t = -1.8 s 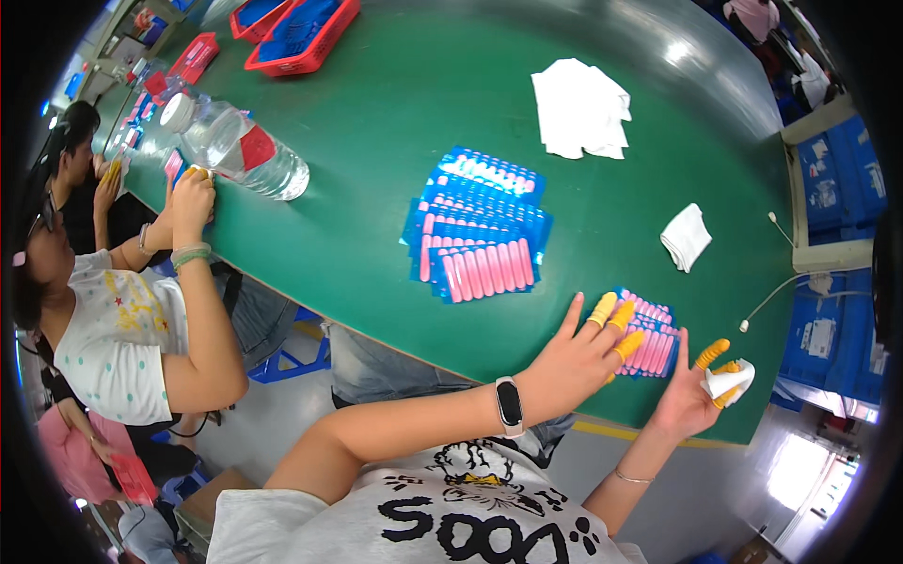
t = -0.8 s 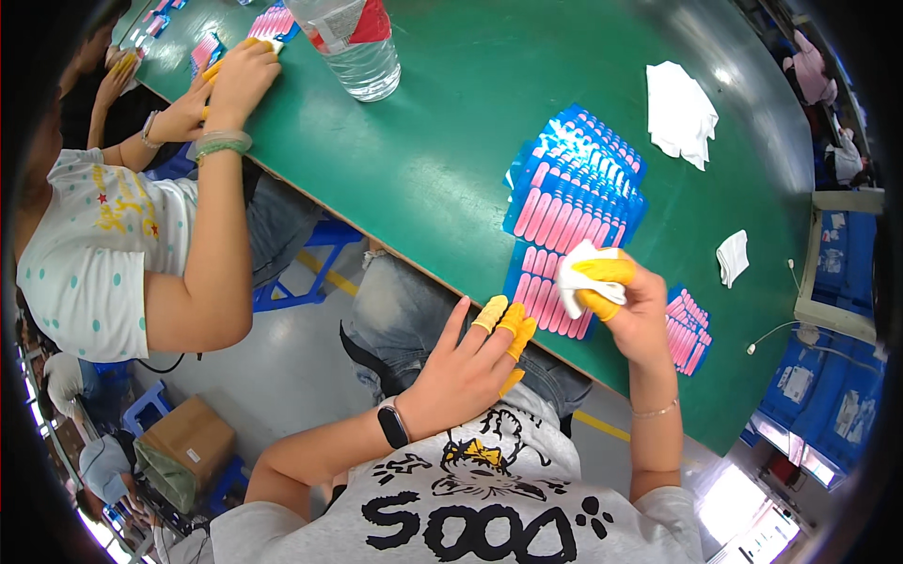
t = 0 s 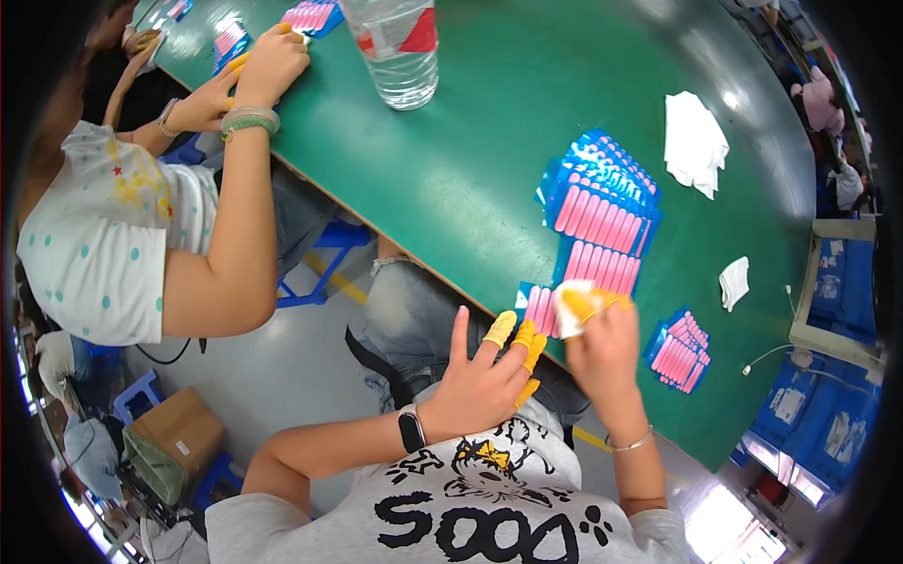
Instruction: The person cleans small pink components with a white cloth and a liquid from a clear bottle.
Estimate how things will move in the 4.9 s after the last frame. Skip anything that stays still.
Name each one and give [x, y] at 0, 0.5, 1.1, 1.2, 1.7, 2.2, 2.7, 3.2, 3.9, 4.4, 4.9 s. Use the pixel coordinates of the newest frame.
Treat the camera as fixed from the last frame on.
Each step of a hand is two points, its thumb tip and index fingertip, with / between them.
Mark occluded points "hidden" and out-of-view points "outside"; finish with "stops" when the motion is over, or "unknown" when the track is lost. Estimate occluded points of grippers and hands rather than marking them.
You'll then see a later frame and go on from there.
white wiping cloth: [576, 306] [622, 310] [635, 304] [570, 341] [604, 306] [633, 312] [577, 344] [604, 327] [620, 327] [680, 331] [701, 353]
blue sheet of pink strips: [556, 312] [590, 321] [589, 324] [585, 316] [584, 321] [604, 324] [594, 317] [593, 317] [593, 326] [596, 323] [583, 334]
left hand: [528, 385]/[525, 350] [553, 394]/[553, 371] [554, 382]/[550, 375] [540, 384]/[540, 377] [556, 382]/[554, 374] [564, 382]/[568, 364] [551, 384]/[552, 371] [553, 386]/[553, 377] [556, 386]/[553, 374] [572, 356]/[586, 316] [534, 371]/[567, 347]
right hand: [571, 328]/[568, 305] [611, 334]/[615, 310] [618, 322]/[631, 306] [573, 358]/[577, 344] [594, 325]/[599, 301] [619, 325]/[627, 305] [579, 359]/[581, 343] [606, 341]/[609, 329] [620, 351]/[623, 346] [670, 334]/[686, 313] [709, 359]/[710, 335]

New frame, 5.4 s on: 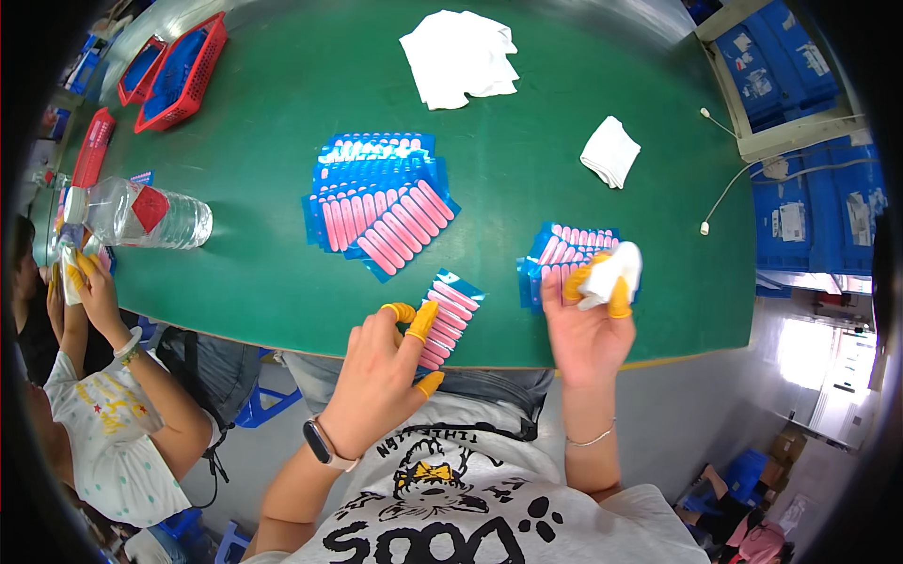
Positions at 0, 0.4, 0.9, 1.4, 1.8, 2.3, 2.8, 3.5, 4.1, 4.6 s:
white wiping cloth: [611, 275] [625, 279] [597, 367] [694, 296] [637, 271] [591, 290] [612, 278] [635, 265] [628, 299] [630, 330]
blue sheet of pink strips: [443, 321] [442, 338] [517, 301] [581, 268] [562, 255] [559, 229] [557, 209] [585, 242] [588, 280] [588, 317]
left hand: [430, 380]/[435, 315] [426, 368]/[426, 338] [493, 275]/[488, 254] [577, 336]/[583, 288] [515, 301]/[520, 244] [521, 253]/[518, 213] [511, 228]/[498, 182] [581, 321]/[586, 288] [582, 341]/[584, 319] [552, 331]/[555, 244]
right hand: [626, 287]/[611, 255] [639, 294]/[630, 257] [615, 359]/[597, 331] [696, 306]/[704, 283] [643, 275]/[649, 247] [603, 307]/[603, 266] unknown

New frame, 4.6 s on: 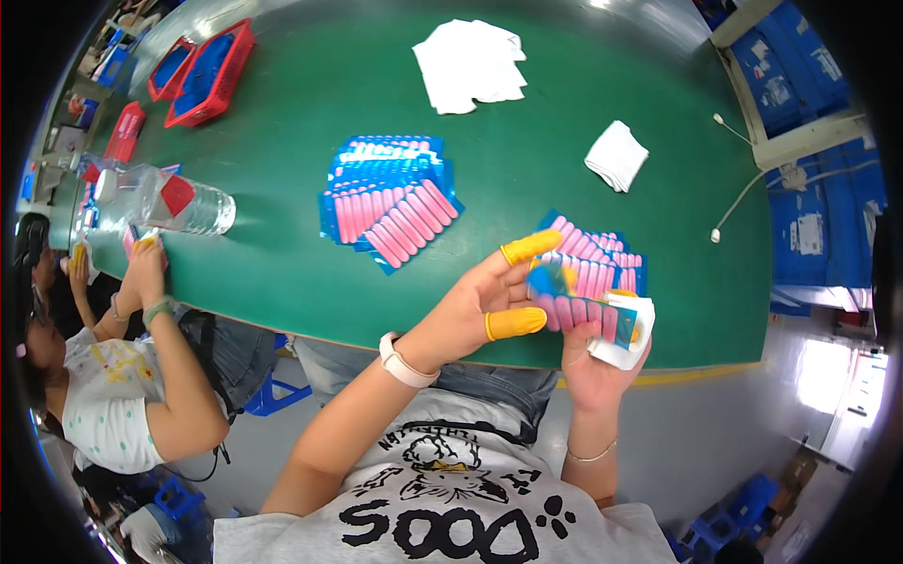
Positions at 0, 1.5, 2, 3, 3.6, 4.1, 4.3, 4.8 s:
white wiping cloth: [625, 331] [519, 288] [444, 316] [483, 280] [470, 301] [502, 292] [472, 346] [491, 308]
blue sheet of pink strips: [581, 316] [573, 272] stops
blue sheet of pink strips: [411, 223] [439, 301] [444, 305] [447, 315] [439, 315] [452, 311] stops
left hand: [540, 326]/[547, 241] [438, 380]/[428, 333] [436, 375]/[427, 357] [431, 382]/[436, 346] [428, 385]/[432, 369] [428, 389]/[433, 370] [426, 390]/[431, 373] [428, 390]/[437, 366]
right hand: [629, 320]/[605, 299] [510, 301]/[519, 275] [456, 329]/[437, 312] [477, 302]/[465, 278] [480, 318]/[458, 301] [501, 319]/[485, 299] [487, 353]/[468, 337] [484, 346]/[468, 317]

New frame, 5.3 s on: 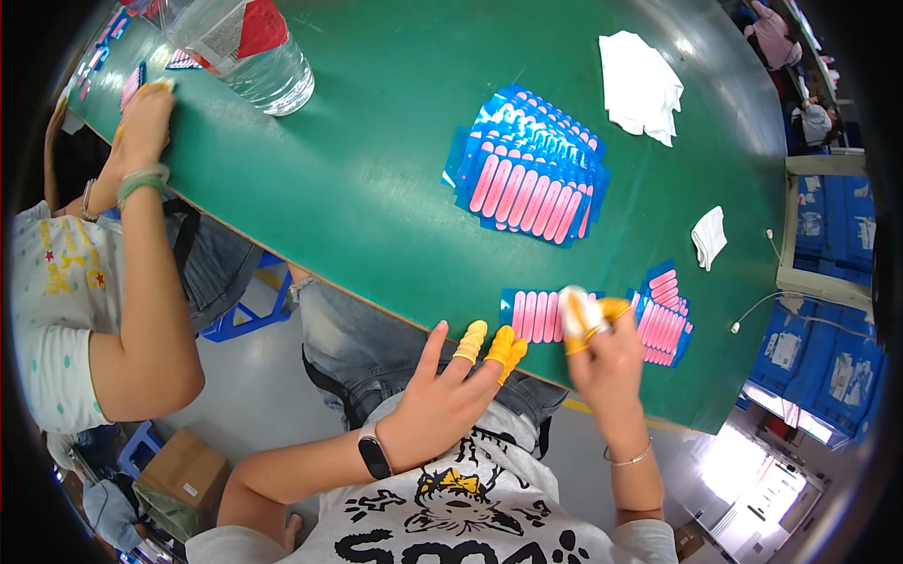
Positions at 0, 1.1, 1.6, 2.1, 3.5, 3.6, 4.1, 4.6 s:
white wiping cloth: [580, 313] [574, 312] [538, 325] [539, 336] [616, 335] [616, 340] [578, 356] [621, 370]
blue sheet of pink strips: [550, 317] [552, 323] [559, 319] [557, 320] [542, 321] [540, 321] [527, 330] [555, 382]
left hand: [483, 390]/[507, 361] [488, 393]/[501, 371] [487, 393]/[493, 377] [488, 389]/[498, 368] [508, 354]/[518, 309] [508, 347]/[509, 292] [501, 351]/[508, 299] [535, 399]/[547, 362]
right hand: [574, 330]/[578, 311] [556, 334]/[557, 306] [529, 339]/[538, 316] [537, 342]/[554, 320] [600, 338]/[616, 325] [603, 341]/[619, 328] [563, 360]/[582, 341] [628, 369]/[626, 347]

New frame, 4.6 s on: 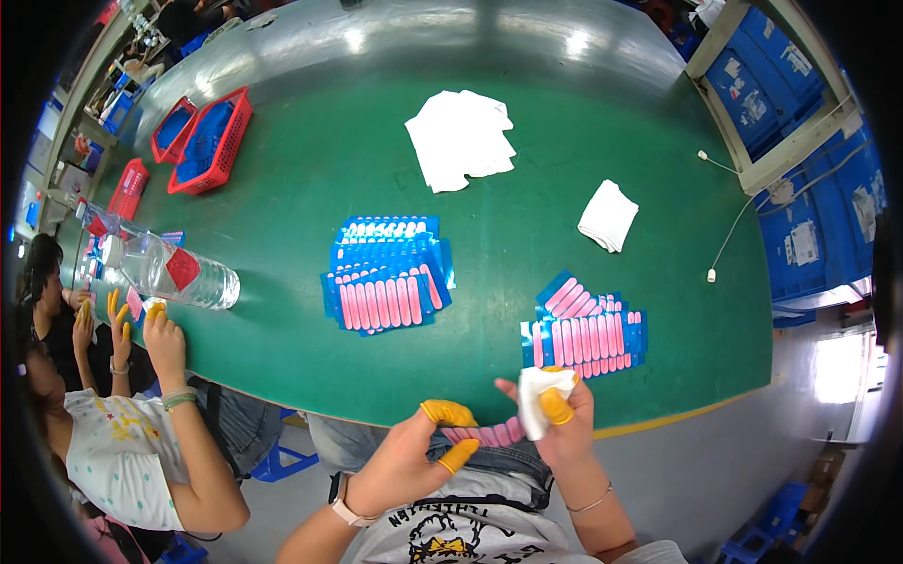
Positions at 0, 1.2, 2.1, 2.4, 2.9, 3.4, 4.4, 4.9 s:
white wiping cloth: [543, 399] [493, 346] [434, 354] [428, 379] [411, 380] [481, 359] [482, 343] [504, 351]
blue sheet of pink strips: [488, 433] [590, 335] stops
blue sheet of pink strips: [380, 303] [416, 358] [414, 392] [404, 387] [405, 382] [415, 383] [415, 380] [407, 339]
left hand: [472, 453]/[462, 418] [432, 423]/[405, 377] [395, 437]/[399, 414] [405, 446]/[404, 422] [433, 455]/[415, 430] [432, 455]/[415, 428] [428, 454]/[412, 431] [428, 427]/[402, 384]
right hand: [549, 396]/[540, 377] [480, 359]/[492, 331] [447, 371]/[449, 362] [438, 391]/[439, 383] [427, 386]/[423, 376] [477, 382]/[464, 361] [481, 367]/[468, 351] [498, 362]/[493, 340]

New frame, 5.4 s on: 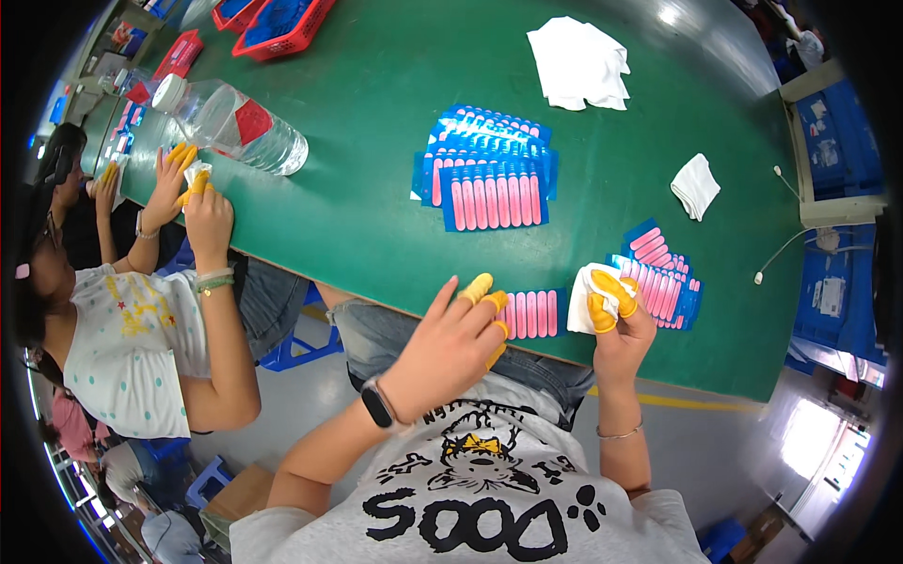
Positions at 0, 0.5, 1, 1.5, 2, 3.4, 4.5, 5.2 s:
white wiping cloth: [595, 298] [611, 289] [666, 306] [726, 311] [596, 279] [501, 293] [511, 254] [478, 296]
blue sheet of pink strips: [525, 314] [517, 318] [578, 273] [610, 264] stops
blue sheet of pink strips: [495, 200] [495, 200] [495, 200] [495, 200] [467, 283] [474, 287] [470, 285] [470, 281]
left hand: [490, 355]/[494, 328] [497, 347]/[505, 301] [587, 318]/[564, 232] [588, 297]/[585, 227] [479, 347]/[450, 292] [463, 373]/[458, 327] [463, 361]/[460, 317] [459, 362]/[458, 319]
right hand: [587, 303]/[595, 279] [607, 291]/[612, 271] [685, 290]/[673, 263] [736, 318]/[735, 292] [596, 278]/[598, 258] [506, 302]/[507, 295] [513, 283]/[499, 266] [492, 304]/[488, 294]

